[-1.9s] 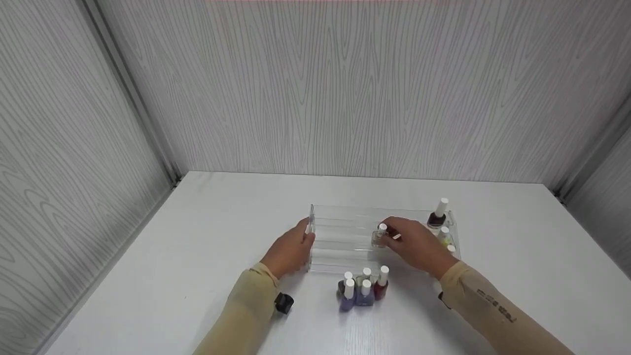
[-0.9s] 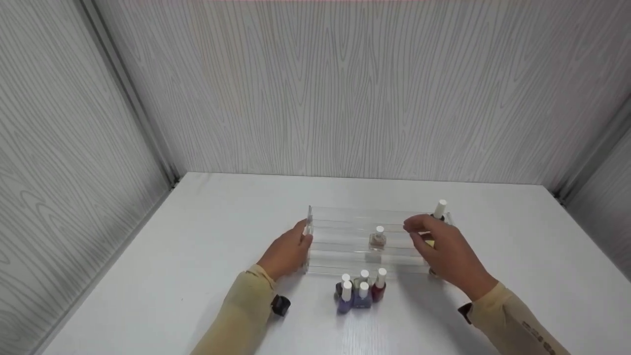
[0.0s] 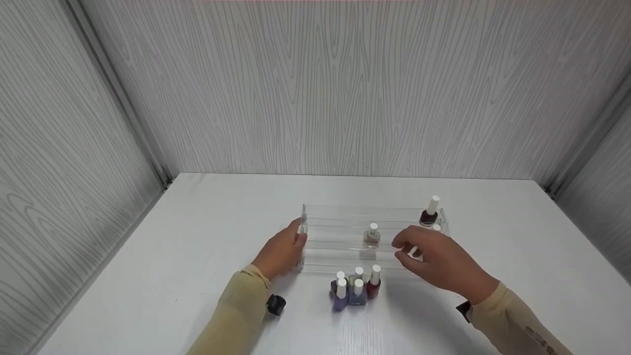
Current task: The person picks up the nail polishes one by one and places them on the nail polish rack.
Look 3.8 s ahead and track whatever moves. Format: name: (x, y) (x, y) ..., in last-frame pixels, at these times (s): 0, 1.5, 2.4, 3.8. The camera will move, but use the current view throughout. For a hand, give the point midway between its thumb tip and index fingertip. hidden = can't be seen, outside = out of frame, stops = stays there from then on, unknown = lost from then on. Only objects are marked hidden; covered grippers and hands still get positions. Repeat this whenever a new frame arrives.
right hand: (393, 247) (381, 263) (373, 276) (371, 280)

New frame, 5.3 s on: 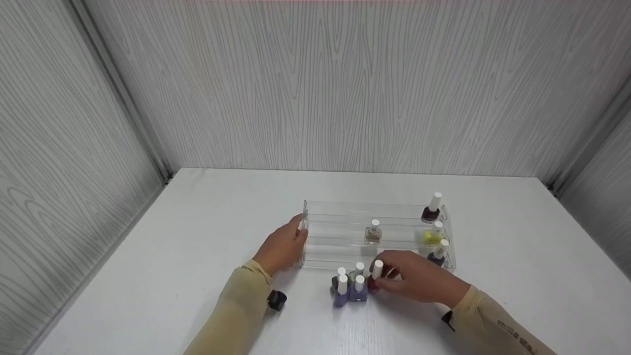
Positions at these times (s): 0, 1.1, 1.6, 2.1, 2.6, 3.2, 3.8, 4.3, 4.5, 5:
red nail polish bottle: (376, 276) (378, 272) (379, 261) (381, 250) (382, 248) (382, 247) (374, 248) stops
right hand: (372, 276) (372, 272) (373, 258) (375, 247) (377, 246) (375, 246) (368, 248) stops

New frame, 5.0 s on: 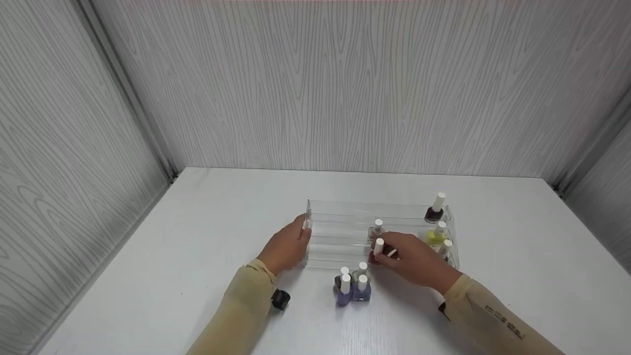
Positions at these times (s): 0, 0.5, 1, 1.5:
right hand: (371, 252) (373, 251) (389, 236) (403, 230)

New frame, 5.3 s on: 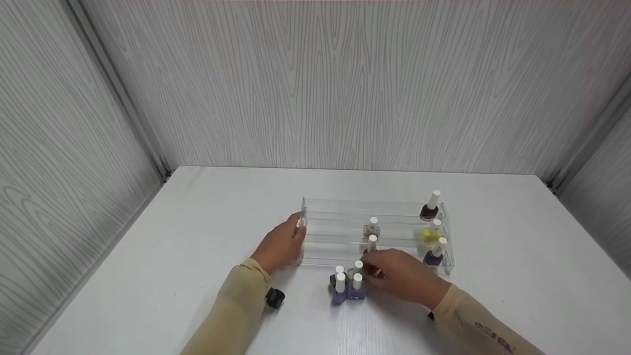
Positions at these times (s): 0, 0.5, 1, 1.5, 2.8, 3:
pale yellow translucent nail polish bottle: (356, 272) (364, 275) (364, 275) (366, 275) (407, 224) (408, 223)
right hand: (360, 270) (367, 272) (363, 273) (364, 271) (407, 224) (407, 223)

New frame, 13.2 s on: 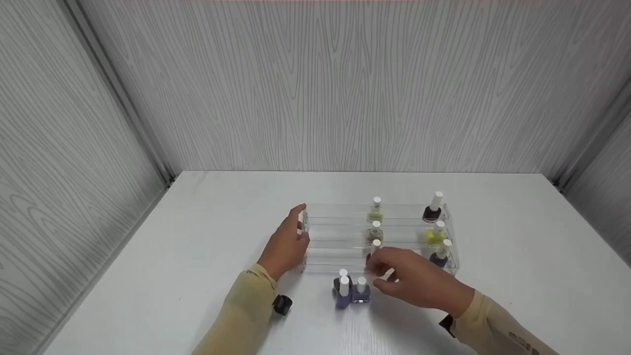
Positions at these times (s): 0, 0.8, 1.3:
right hand: (367, 274) (358, 285) (357, 287)

